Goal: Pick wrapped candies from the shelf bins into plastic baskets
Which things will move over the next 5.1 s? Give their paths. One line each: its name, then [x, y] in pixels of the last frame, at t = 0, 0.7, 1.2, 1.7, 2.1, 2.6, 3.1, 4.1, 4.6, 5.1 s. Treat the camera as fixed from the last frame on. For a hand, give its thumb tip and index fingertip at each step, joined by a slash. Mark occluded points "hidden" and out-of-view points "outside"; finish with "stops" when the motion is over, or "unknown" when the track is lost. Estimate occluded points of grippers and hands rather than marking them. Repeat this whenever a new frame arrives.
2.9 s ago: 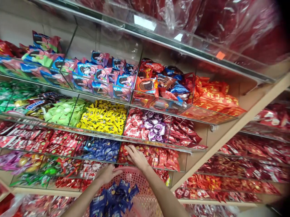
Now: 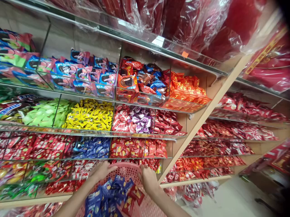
pink plastic basket: [120, 198] [124, 197] [121, 205] [117, 211] [117, 203] [116, 197] [115, 196] [117, 194] [112, 197] [117, 207]
second bunch of red wrapped candies: hidden [137, 144] [137, 164] [130, 205] hidden hidden hidden hidden hidden hidden
third bunch of red wrapped candies: hidden hidden hidden hidden hidden hidden [127, 144] [124, 143] [125, 143] [134, 142]
left hand: [116, 165]/[108, 171] [113, 169]/[104, 176] [113, 168]/[103, 174] [110, 172]/[101, 179] [108, 173]/[99, 181] [108, 171]/[100, 178] [109, 169]/[100, 177] [109, 166]/[101, 174] stops
right hand: [140, 171]/[139, 170] [134, 152]/[134, 144] [136, 166]/[136, 161] [128, 198]/[128, 193] [126, 152]/[130, 149] [115, 150]/[124, 142] [118, 148]/[124, 142] [121, 140]/[124, 141] [125, 139]/[125, 141] [131, 138]/[132, 139]

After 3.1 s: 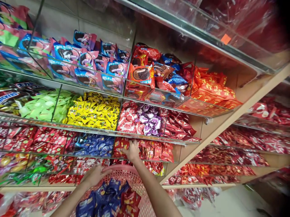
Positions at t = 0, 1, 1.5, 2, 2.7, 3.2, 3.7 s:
pink plastic basket: [117, 200] [118, 198] [113, 200] [118, 213] [115, 216] [113, 212] [113, 206]
third bunch of red wrapped candies: [131, 143] [129, 142] [130, 143] [140, 142] [128, 191] [123, 200] [128, 201]
right hand: [123, 148]/[129, 141] [126, 139]/[129, 140] [130, 139]/[130, 140] [137, 138]/[137, 139] [131, 180]/[132, 183] [129, 196]/[130, 193] [138, 187]/[136, 186]

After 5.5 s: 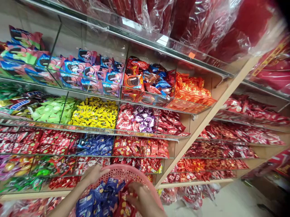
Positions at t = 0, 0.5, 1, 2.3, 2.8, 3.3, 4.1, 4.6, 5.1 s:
pink plastic basket: [116, 200] outside [111, 206] [120, 196] [118, 206] [113, 216] [118, 202] [115, 199] hidden
third bunch of red wrapped candies: [126, 201] [126, 205] [124, 204] [130, 196] [127, 203] hidden hidden hidden hidden
fourth bunch of red wrapped candies: hidden hidden hidden [137, 143] [135, 166] [132, 203] hidden hidden hidden
left hand: [109, 169]/[99, 175] [107, 168]/[97, 176] [105, 168]/[96, 176] [110, 166]/[103, 173] [111, 167]/[101, 174] [108, 170]/[98, 177] [107, 172]/[98, 179] [103, 172]/[95, 179] unknown

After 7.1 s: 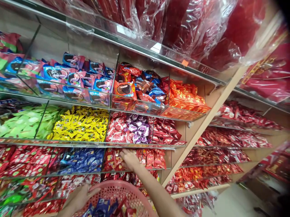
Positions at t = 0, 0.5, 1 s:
fifth bunch of red wrapped candies: [123, 154] [134, 153] [127, 185]
right hand: [122, 163]/[120, 156] [132, 153]/[131, 152] [132, 190]/[131, 179]

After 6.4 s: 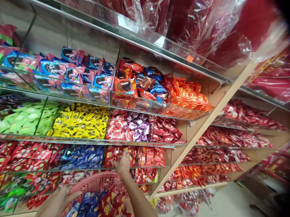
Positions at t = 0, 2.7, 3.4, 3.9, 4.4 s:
sixth bunch of red wrapped candies: hidden hidden [131, 152] [126, 173] [116, 216]
right hand: [115, 162]/[122, 154] [126, 189]/[119, 180] [126, 164]/[127, 153] [124, 179]/[125, 168] outside/[116, 205]

